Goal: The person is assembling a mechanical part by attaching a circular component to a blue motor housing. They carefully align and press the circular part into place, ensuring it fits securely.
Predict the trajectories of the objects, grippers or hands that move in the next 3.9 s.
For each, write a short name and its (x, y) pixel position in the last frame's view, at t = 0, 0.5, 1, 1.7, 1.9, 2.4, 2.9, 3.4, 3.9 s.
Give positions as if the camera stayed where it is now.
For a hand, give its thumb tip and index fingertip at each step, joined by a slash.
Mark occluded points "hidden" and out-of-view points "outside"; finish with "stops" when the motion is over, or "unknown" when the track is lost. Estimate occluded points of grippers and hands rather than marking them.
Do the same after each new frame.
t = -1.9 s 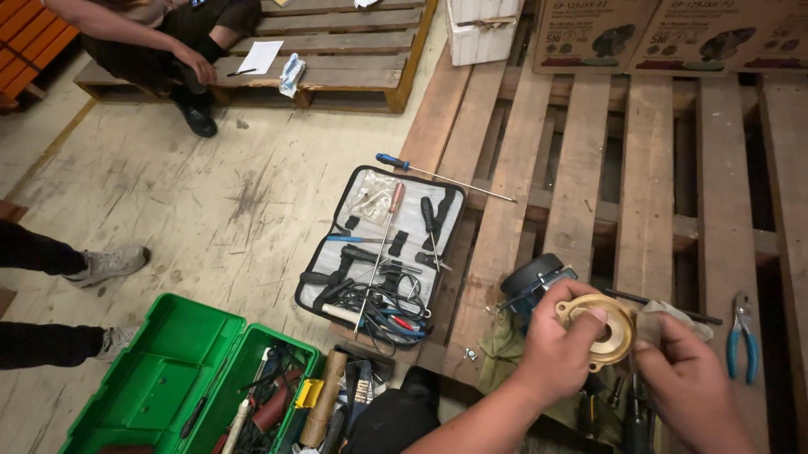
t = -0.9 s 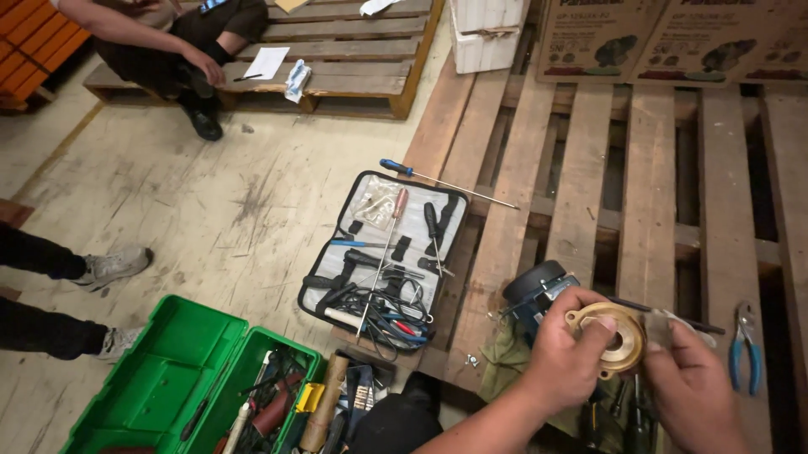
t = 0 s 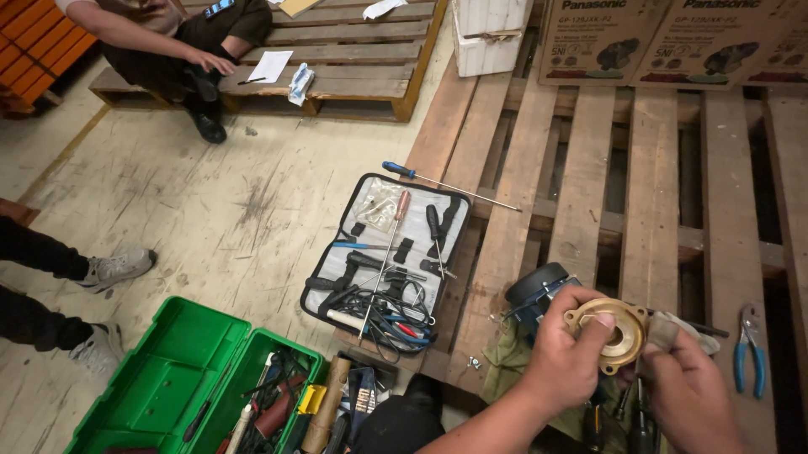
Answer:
round brass pump cover: (611, 332) (612, 335) (613, 336) (607, 335) (608, 336) (603, 338) (603, 343) (595, 351) (595, 357)
small grey piece of sandpaper: (662, 333) (661, 340) (664, 336) (644, 330) (653, 346) (649, 347) (650, 343) (632, 350) (625, 343)
left hand: (608, 316)/(606, 308) (611, 318)/(607, 310) (613, 319)/(608, 309) (606, 323)/(603, 310) (606, 325)/(602, 314) (598, 325)/(596, 315) (605, 327)/(602, 323) (604, 334)/(601, 339) (609, 343)/(613, 339)
right hand: (646, 348)/(633, 330) (655, 360)/(635, 332) (657, 350)/(643, 334) (642, 344)/(644, 338) (639, 358)/(640, 338) (632, 356)/(637, 338) (634, 355)/(634, 352) (625, 364)/(623, 365) (625, 359)/(621, 369)

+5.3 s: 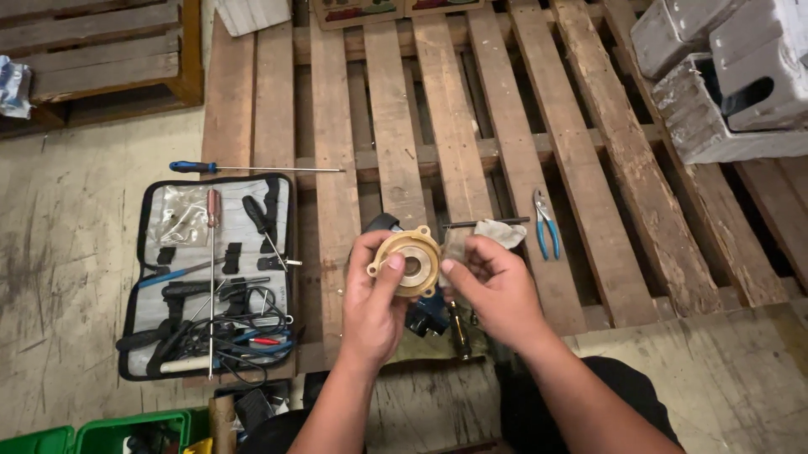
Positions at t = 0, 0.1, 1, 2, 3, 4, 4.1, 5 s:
round brass pump cover: (408, 262) (414, 263) (423, 281) (412, 275) (430, 302) (401, 278) (401, 279) (410, 283)
small grey piece of sandpaper: (454, 248) (458, 243) (452, 244) (481, 259) (451, 274) (456, 268) (455, 266) (453, 278)
left hand: (394, 255)/(394, 239) (406, 261)/(401, 241) (419, 267)/(424, 261) (402, 261)/(406, 256) (439, 286)/(439, 282) (390, 264)/(396, 259) (393, 264)/(399, 258) (402, 268)/(408, 264)
right hand: (442, 265)/(443, 251) (451, 259)/(446, 255) (455, 261)/(448, 262) (473, 265)/(475, 251) (463, 285)/(454, 276) (451, 274)/(440, 263) (453, 268)/(445, 258) (444, 283)/(434, 271)

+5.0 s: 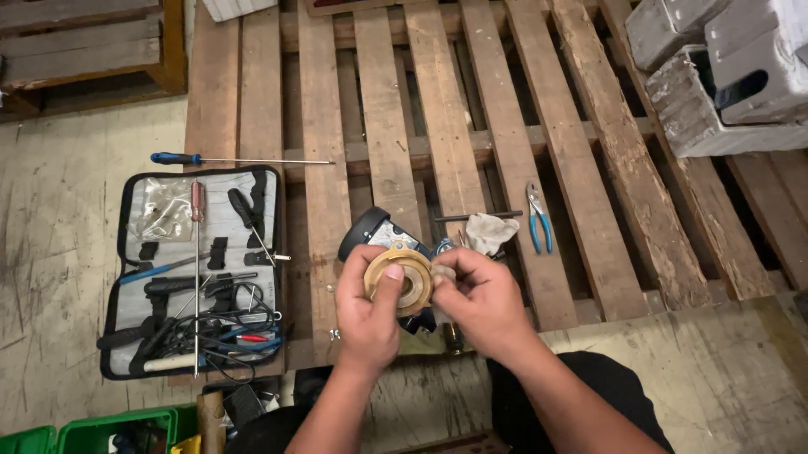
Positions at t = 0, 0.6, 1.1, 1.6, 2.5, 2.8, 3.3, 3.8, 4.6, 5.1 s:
round brass pump cover: (399, 280) (397, 282) (394, 279) (397, 275) (399, 276) (405, 278) (399, 261) (468, 260) (413, 280) (394, 267)
small grey piece of sandpaper: (443, 274) (440, 273) (438, 276) (441, 274) (438, 257) (443, 252) (443, 250) (517, 252) (453, 247) (465, 248)
left hand: (390, 265)/(397, 260) (390, 264)/(395, 263) (379, 262)/(388, 259) (386, 262)/(392, 259) (392, 259)/(399, 257) (392, 261)/(401, 260) (380, 252)/(390, 242) (450, 257)/(457, 237) (380, 253)/(405, 260) (360, 258)/(384, 247)
right hand: (434, 279)/(424, 267) (437, 275)/(425, 282) (422, 286)/(411, 279) (432, 277)/(417, 272) (438, 264)/(433, 277) (440, 255)/(439, 278) (442, 256)/(434, 240) (510, 260)/(513, 247) (447, 253)/(434, 254) (457, 254)/(487, 240)

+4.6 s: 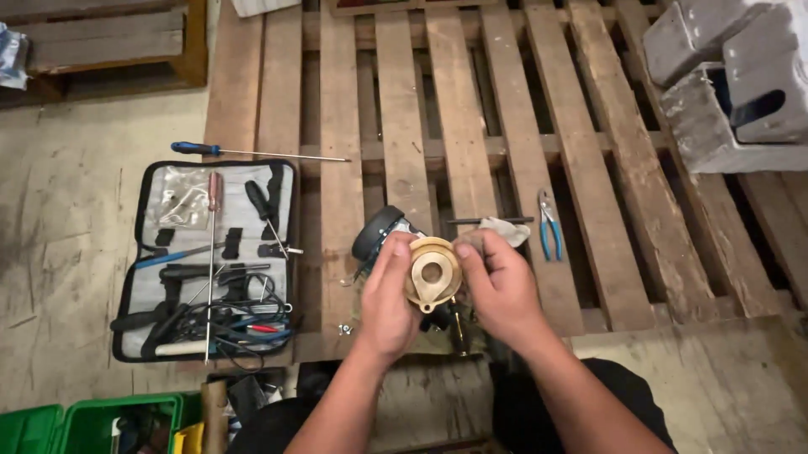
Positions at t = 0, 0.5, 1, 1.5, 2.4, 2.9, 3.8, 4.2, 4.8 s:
round brass pump cover: (431, 271) (411, 258) (417, 257) (423, 257) (428, 263) (428, 276) (426, 298) (428, 308) (413, 288)
small grey piece of sandpaper: (470, 241) (483, 241) (429, 272) (468, 281) (459, 285) (449, 303) (468, 278) (467, 265) (465, 246)
left hand: (398, 243)/(423, 251) (378, 248)/(402, 238) (385, 249)/(410, 247) (390, 251)/(421, 248) (396, 254)/(430, 254) (371, 260)/(431, 286) (371, 246)/(431, 285) (387, 242)/(439, 292) (354, 238)/(415, 280)
right hand: (464, 247)/(451, 247) (475, 247)/(505, 234) (438, 278)/(441, 268) (437, 287)/(449, 237) (427, 287)/(447, 241) (414, 308)/(424, 247) (443, 270)/(445, 261) (434, 275)/(429, 271) (466, 254)/(480, 231)

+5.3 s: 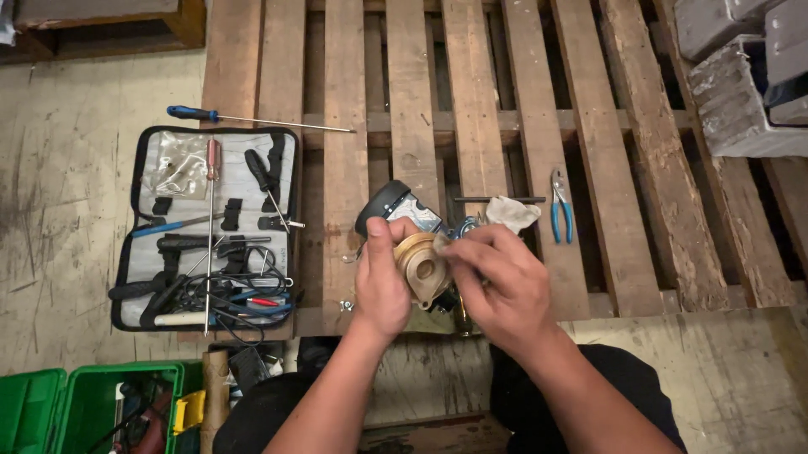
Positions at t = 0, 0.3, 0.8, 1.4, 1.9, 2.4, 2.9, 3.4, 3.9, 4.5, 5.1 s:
round brass pump cover: (423, 266) (412, 263) (407, 258) (412, 254) (385, 236) (381, 226) (374, 229) (432, 245) (438, 263) (438, 268) (442, 275)
small grey piece of sandpaper: (442, 243) (440, 249) (438, 237) (440, 238) (452, 263) (407, 299) (534, 216) (464, 228) (465, 241) (465, 244) (467, 251)
left hand: (371, 220)/(427, 265) (352, 216)/(413, 255) (343, 219)/(403, 252) (352, 221)/(413, 248) (325, 209)/(365, 219) (334, 212)/(364, 216) (362, 206)/(363, 208) (423, 224)/(426, 222) (386, 230)/(429, 241) (381, 230)/(434, 246) (400, 228)/(447, 262)
right hand: (454, 250)/(443, 250) (440, 274)/(431, 240) (438, 268)/(432, 245) (435, 265)/(430, 248) (464, 271)/(457, 270) (416, 317)/(409, 314) (546, 202)/(534, 210) (470, 241)/(477, 233) (469, 251)/(458, 247) stops

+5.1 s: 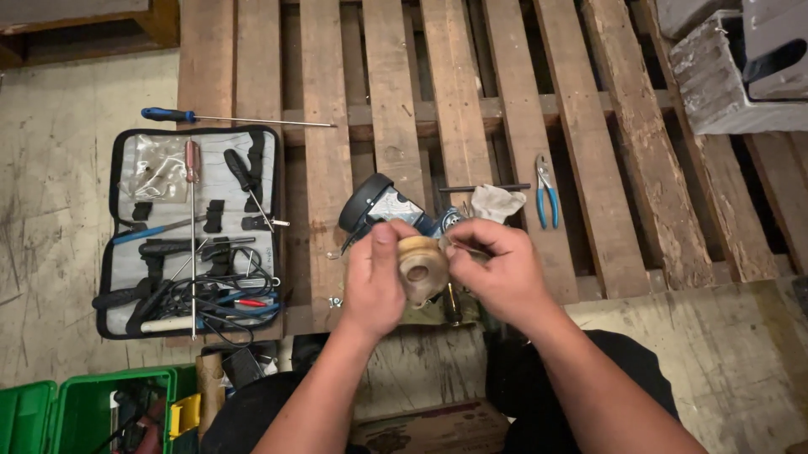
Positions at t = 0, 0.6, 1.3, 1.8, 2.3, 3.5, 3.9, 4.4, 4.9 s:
round brass pump cover: (420, 269) (421, 280) (430, 296) (428, 297) (417, 278) (410, 246) (413, 238) (419, 242) (424, 248)
small grey piece of sandpaper: (447, 243) (446, 254) (464, 259) (465, 260) (458, 227) (450, 232) (462, 225) (458, 224) (462, 233)
left hand: (375, 223)/(426, 255) (384, 226)/(415, 270) (413, 242)/(425, 288) (408, 242)/(420, 288) (391, 224)/(418, 267) (380, 216)/(400, 231) (376, 211)/(397, 222) (381, 216)/(404, 226) (379, 217)/(410, 234)
right hand: (450, 249)/(443, 240) (449, 261)/(442, 262) (448, 267)/(438, 258) (451, 271)/(438, 261) (463, 235)/(457, 230) (442, 247)/(448, 228) (448, 236)/(451, 222) (451, 234)/(454, 221) (453, 251)/(441, 236)

